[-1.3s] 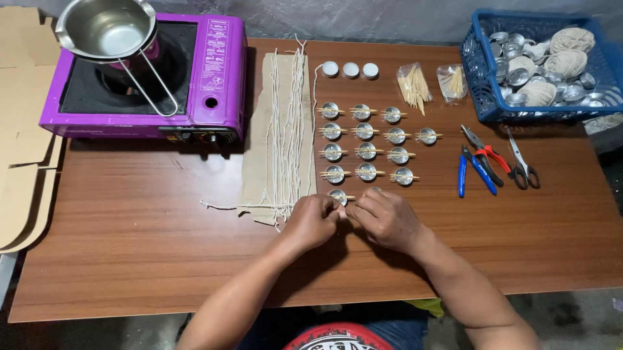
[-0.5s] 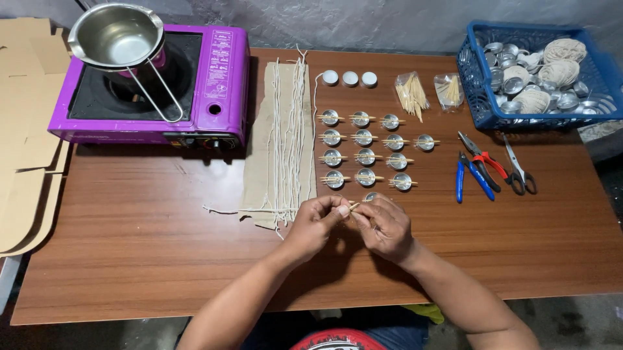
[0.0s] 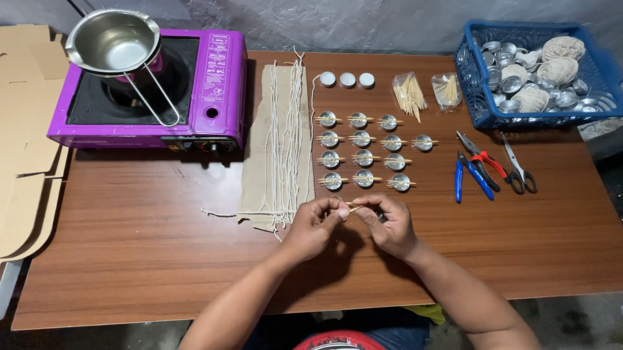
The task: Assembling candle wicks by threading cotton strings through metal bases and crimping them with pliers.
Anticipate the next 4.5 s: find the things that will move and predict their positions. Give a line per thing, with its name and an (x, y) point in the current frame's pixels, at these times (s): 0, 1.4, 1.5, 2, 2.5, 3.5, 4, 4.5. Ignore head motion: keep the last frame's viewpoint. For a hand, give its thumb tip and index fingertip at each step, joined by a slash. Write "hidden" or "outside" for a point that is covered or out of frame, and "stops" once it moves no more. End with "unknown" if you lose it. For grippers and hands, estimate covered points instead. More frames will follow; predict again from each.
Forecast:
toothpick wick holder: (352, 210) (349, 218) (349, 215) (354, 211) (350, 210) (350, 207) (340, 195) (337, 191)
left hand: (346, 209)/(348, 209) (346, 218)/(348, 219) (346, 208)/(347, 200) (349, 216)/(353, 212) (345, 215)/(347, 212) (345, 212)/(347, 210) (339, 201)/(341, 196) (337, 196)/(339, 192)
right hand: (359, 207)/(356, 203) (354, 215)/(350, 215) (358, 209)/(355, 210) (358, 207)/(357, 207) (355, 208)/(354, 205) (358, 219)/(360, 204) (453, 172)/(473, 175) (473, 177)/(474, 194)

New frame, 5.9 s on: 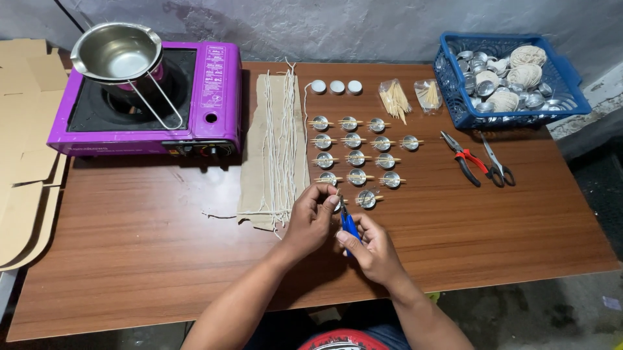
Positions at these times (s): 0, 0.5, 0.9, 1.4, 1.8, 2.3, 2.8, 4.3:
toothpick wick holder: (337, 194) (338, 197) (339, 197) (333, 189) (336, 191) (338, 194) (340, 202) (350, 204)
blue-handled wire cutters: (349, 224) (348, 224) (351, 225) (431, 192) (439, 184) (438, 180) (443, 187) (443, 187)
tangle of thin wire: (364, 198) (364, 198) (364, 198) (449, 176) (474, 177) (471, 181) stops
left hand: (337, 198)/(339, 197) (339, 201)/(343, 200) (339, 198)/(342, 196) (331, 196)/(336, 196) (332, 198)/(338, 198) (335, 199)/(340, 198) (342, 212)/(345, 215) (340, 210)/(348, 208)
right hand: (339, 234)/(337, 224) (338, 231)/(339, 226) (341, 231)/(346, 224) (418, 199)/(431, 196) (429, 191)/(452, 187) (430, 189)/(452, 179) (354, 205)/(345, 203) (353, 205)/(354, 208)

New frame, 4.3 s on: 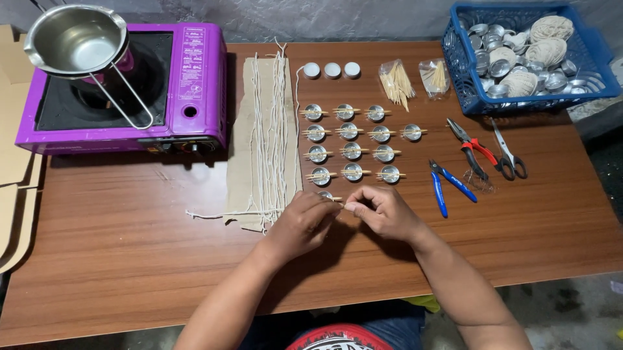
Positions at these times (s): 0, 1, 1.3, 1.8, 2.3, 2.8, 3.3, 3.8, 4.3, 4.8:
right hand: (346, 206)/(347, 208) (343, 204)/(340, 203) (341, 205)/(337, 204) (345, 202)/(342, 203) (345, 199)/(343, 203) (341, 198)/(340, 195) (341, 207)/(345, 206) (349, 201)/(345, 201) (350, 202)/(346, 197) (344, 204)/(342, 204)

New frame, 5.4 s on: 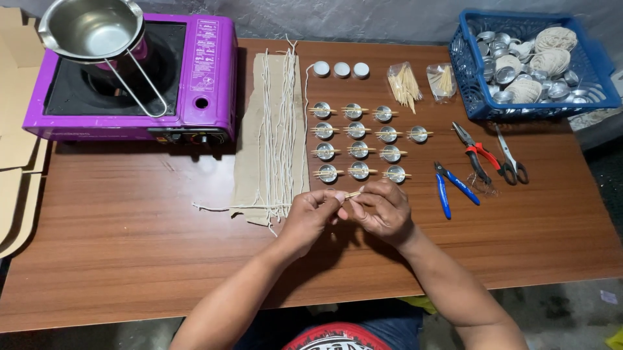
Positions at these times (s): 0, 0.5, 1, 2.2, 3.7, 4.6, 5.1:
toothpick wick holder: (350, 195) (346, 199) (342, 203) (344, 205) (341, 190) (336, 183) (336, 184)
red and black pliers: (475, 150) (475, 150) (475, 150) (475, 150) (473, 148) (519, 137) (369, 220)
left hand: (342, 196)/(347, 200) (344, 200)/(349, 201) (339, 206)/(343, 206) (345, 207)/(348, 204) (333, 192)/(335, 187) (330, 185)/(332, 186) (329, 186)/(331, 184)
right hand: (353, 201)/(355, 199) (350, 202)/(354, 203) (354, 205)/(351, 198) (351, 208)/(351, 210) (466, 159)/(478, 162) (507, 145)/(500, 139) (364, 239)/(373, 239)

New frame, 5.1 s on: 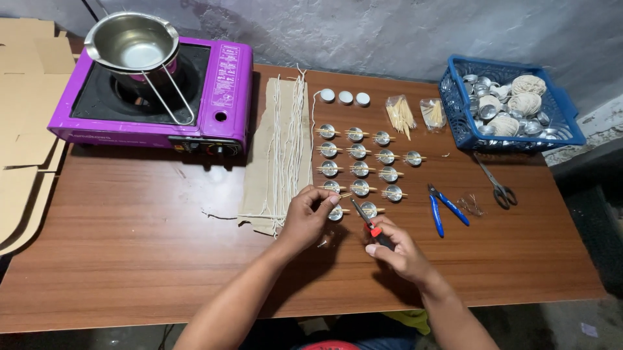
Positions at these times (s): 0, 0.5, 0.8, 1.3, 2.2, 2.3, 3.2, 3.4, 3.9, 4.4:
right hand: (367, 249)/(375, 250) (357, 239)/(366, 246) (355, 240)/(367, 245) (363, 235)/(371, 244) (362, 241)/(366, 240) (359, 244)/(366, 238) (356, 248)/(373, 243) (359, 245)/(371, 240) (360, 244)/(373, 247) (360, 246)/(374, 250)

